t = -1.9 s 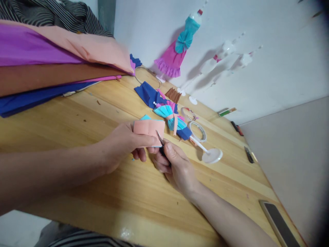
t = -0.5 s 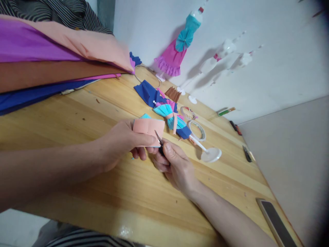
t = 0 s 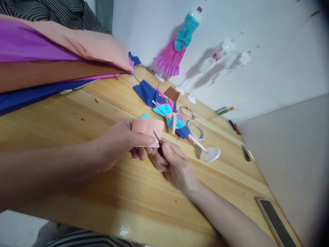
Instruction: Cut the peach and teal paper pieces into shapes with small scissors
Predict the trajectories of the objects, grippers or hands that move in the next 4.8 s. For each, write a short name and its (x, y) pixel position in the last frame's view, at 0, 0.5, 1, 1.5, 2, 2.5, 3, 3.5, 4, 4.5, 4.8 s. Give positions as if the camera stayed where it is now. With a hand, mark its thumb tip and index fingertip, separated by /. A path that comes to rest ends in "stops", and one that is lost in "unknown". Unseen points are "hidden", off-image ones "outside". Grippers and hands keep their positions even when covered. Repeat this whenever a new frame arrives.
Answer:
small blue-handled scissors: (159, 142) (158, 143) (158, 144) (157, 144) (157, 144) (156, 145) (155, 146) (155, 146) stops
left hand: (159, 141)/(154, 147) (156, 142)/(151, 149) (156, 142)/(150, 149) (153, 141)/(149, 148) (153, 144)/(149, 150) (151, 144)/(148, 150) (151, 147)/(149, 152) (149, 147)/(148, 152) (150, 148)/(149, 152) (148, 149)/(145, 154) (148, 150)/(144, 157)
right hand: (163, 142)/(155, 154) (162, 143)/(156, 155) (161, 143)/(154, 155) (162, 144)/(154, 156) (161, 145)/(154, 157) (160, 146)/(155, 159) (159, 147)/(154, 161) (159, 147)/(154, 161) (158, 147)/(154, 160) (159, 148)/(154, 162) (158, 149)/(153, 163)

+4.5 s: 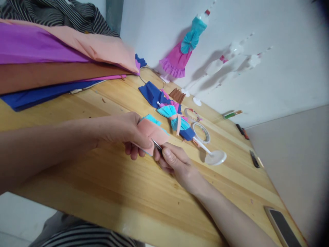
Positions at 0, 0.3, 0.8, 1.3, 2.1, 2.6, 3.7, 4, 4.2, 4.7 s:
peach and teal layered paper: (152, 135) (152, 137) (152, 138) (151, 138) (150, 134) (149, 124) (154, 129) (153, 133) (153, 133) (152, 136)
small blue-handled scissors: (158, 147) (157, 147) (156, 148) (157, 148) (158, 145) (176, 138) (173, 137) (173, 136) (175, 136) (173, 140)
left hand: (153, 148)/(150, 153) (152, 149)/(148, 156) (151, 150)/(147, 157) (151, 153)/(148, 158) (150, 146)/(148, 154) (159, 134)/(153, 140) (165, 143)/(163, 141) (166, 142)/(163, 141) (166, 138)/(162, 141) (164, 143)/(155, 146)
right hand: (163, 147)/(157, 161) (162, 149)/(157, 162) (161, 150)/(156, 164) (160, 150)/(158, 166) (163, 147)/(157, 160) (167, 146)/(160, 143) (158, 140)/(166, 148) (159, 142)/(167, 147) (160, 141)/(168, 147) (159, 147)/(167, 152)

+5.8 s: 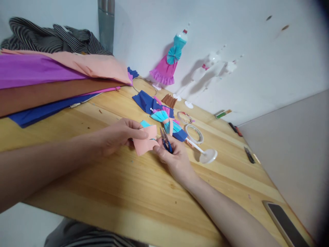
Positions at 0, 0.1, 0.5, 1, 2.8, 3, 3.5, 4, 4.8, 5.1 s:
peach and teal layered paper: (145, 140) (145, 140) (148, 139) (150, 140) (151, 135) (150, 134) (150, 121) (159, 116) (159, 130) (161, 129)
small blue-handled scissors: (166, 141) (165, 141) (167, 138) (164, 144) (175, 136) (177, 139) (174, 136) (178, 122) (177, 122) (182, 122)
right hand: (153, 146)/(161, 151) (154, 146)/(161, 151) (154, 144)/(161, 148) (154, 148)/(158, 151) (177, 136)/(169, 140) (166, 143)/(159, 143) (161, 138)/(157, 135) (166, 120)/(160, 122) (163, 128)/(173, 140) (164, 127)/(163, 129)

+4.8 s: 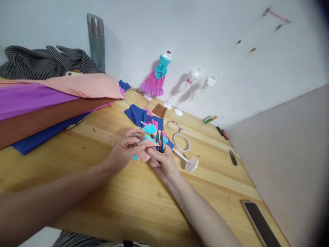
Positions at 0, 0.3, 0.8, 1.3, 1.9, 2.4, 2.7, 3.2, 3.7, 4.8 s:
peach and teal layered paper: (145, 149) (147, 148) (145, 145) (145, 146) (143, 149) (143, 151) (143, 152) (144, 146) (139, 142) (141, 146)
small blue-handled scissors: (160, 141) (164, 142) (162, 143) (160, 143) (158, 144) (158, 144) (158, 144) (160, 137) (150, 148) (148, 149)
left hand: (145, 146)/(147, 150) (147, 146)/(149, 147) (145, 143)/(146, 143) (146, 143)/(147, 144) (146, 147)/(146, 149) (145, 149)/(147, 147) (146, 148)/(140, 151) (145, 144)/(141, 145) (142, 141)/(143, 139) (146, 144)/(148, 142)
right hand: (148, 149)/(159, 156) (149, 148)/(150, 146) (149, 147)/(150, 139) (148, 148)/(158, 156) (146, 152)/(157, 158) (147, 152)/(158, 157) (147, 151)/(158, 156) (156, 140)/(155, 142) (147, 150)/(147, 153) (144, 152)/(147, 151)

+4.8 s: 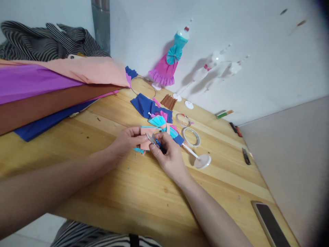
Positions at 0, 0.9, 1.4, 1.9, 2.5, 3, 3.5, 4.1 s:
left hand: (154, 137)/(156, 134) (153, 140)/(156, 137) (154, 140)/(156, 139) (153, 139)/(156, 137) (154, 139)/(153, 140) (153, 140)/(154, 140) (154, 140)/(155, 139) (155, 140)/(152, 143)
right hand: (151, 145)/(153, 144) (152, 146)/(154, 152) (152, 146)/(154, 153) (153, 146)/(154, 148) stops

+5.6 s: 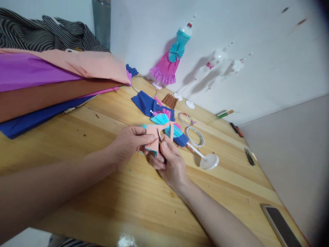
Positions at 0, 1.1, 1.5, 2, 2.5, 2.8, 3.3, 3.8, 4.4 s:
left hand: (161, 137)/(157, 142) (158, 137)/(157, 138) (158, 137)/(158, 138) (156, 133)/(156, 138) (158, 133)/(152, 136) (156, 133)/(152, 135) (159, 134)/(153, 138) (159, 136)/(155, 139) (161, 137)/(156, 140)

